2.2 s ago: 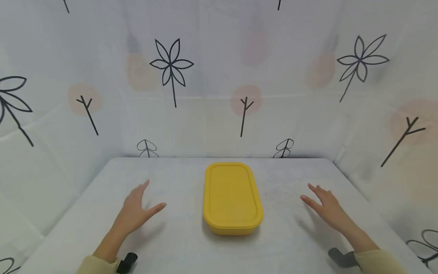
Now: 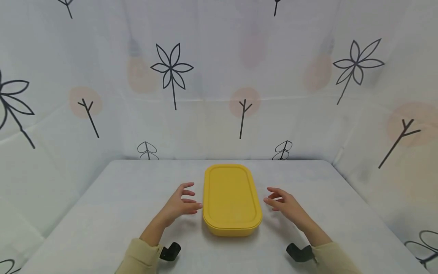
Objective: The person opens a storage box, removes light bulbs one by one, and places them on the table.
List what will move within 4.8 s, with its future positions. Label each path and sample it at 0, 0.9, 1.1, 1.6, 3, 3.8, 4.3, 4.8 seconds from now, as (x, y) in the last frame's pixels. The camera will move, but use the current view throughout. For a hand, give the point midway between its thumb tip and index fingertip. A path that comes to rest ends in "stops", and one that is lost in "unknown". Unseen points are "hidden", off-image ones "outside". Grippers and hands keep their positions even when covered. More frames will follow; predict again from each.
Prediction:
yellow box lid: (231, 196) (231, 196) (231, 196) (231, 195) (241, 187) (262, 186) (277, 188) (295, 190)
left hand: (204, 195) (213, 199) (213, 200) (212, 199) (222, 190) (244, 188) (259, 190) (277, 195)
right hand: (272, 195) (261, 199) (261, 199) (261, 198) (273, 189) (295, 189) (312, 191) (332, 193)

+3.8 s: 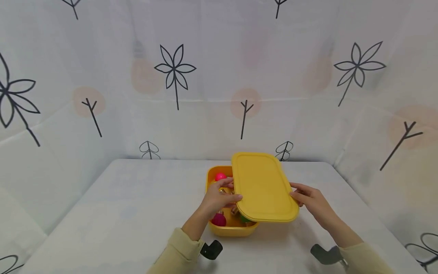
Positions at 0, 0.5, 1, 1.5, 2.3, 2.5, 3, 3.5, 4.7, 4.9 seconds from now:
yellow box lid: (264, 186) (278, 188) (296, 190) (308, 194) (310, 203) (308, 204) (305, 206) stops
left hand: (245, 188) (260, 190) (278, 195) (293, 200) (296, 210) (295, 211) (295, 216) (301, 217) (273, 202) (259, 198)
right hand: (296, 189) (313, 191) (332, 194) (346, 197) (347, 206) (345, 206) (339, 209) (338, 211) (311, 193) (304, 191)

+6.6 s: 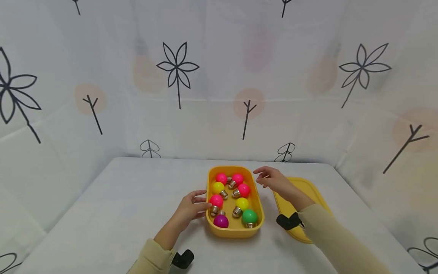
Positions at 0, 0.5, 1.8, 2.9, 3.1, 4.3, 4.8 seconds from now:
right hand: (262, 177) (248, 175) (225, 181) (225, 184) (225, 186) (223, 192) (223, 189)

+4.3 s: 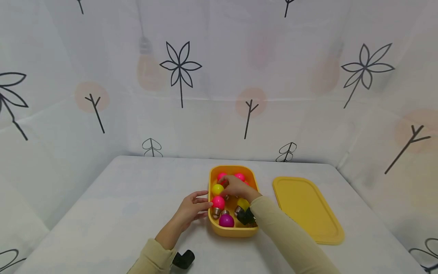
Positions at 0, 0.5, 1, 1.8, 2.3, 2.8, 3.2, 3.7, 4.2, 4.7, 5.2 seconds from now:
yellow storage box: hidden (235, 202) (235, 202) (237, 202) (238, 204) (238, 204) (234, 203) (226, 204) (221, 205) stops
yellow light bulb: (220, 191) (219, 189) (219, 185) (227, 176) (243, 175) (258, 176) (266, 180) (267, 184) (263, 188) stops
right hand: (225, 191) (225, 188) (224, 184) (232, 175) (248, 173) (264, 175) (271, 179) (273, 183) (268, 187) (264, 190) (268, 184)

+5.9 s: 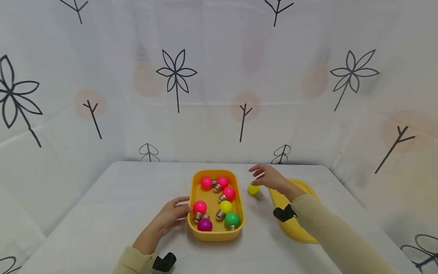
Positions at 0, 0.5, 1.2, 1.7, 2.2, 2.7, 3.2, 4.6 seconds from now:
pink light bulb: (199, 210) (199, 210) (199, 210) (199, 210) (199, 210) (199, 211) (200, 204) (245, 193)
right hand: (256, 178) (244, 177) (221, 181) (212, 189) (208, 203) (205, 208) (207, 202) (254, 191)

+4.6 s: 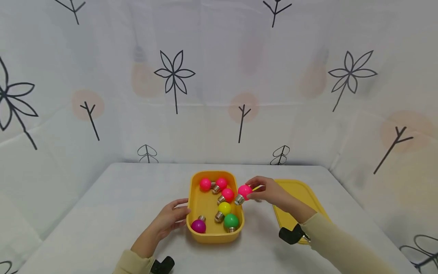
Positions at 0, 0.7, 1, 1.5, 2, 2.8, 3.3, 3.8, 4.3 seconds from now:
pink light bulb: (244, 194) (266, 199) (267, 200) (267, 201) (267, 201) (267, 202) (267, 202) (267, 202) hidden
right hand: (252, 192) (275, 197) (277, 199) (276, 199) (278, 198) (271, 185) (258, 184) (242, 182) (229, 184)

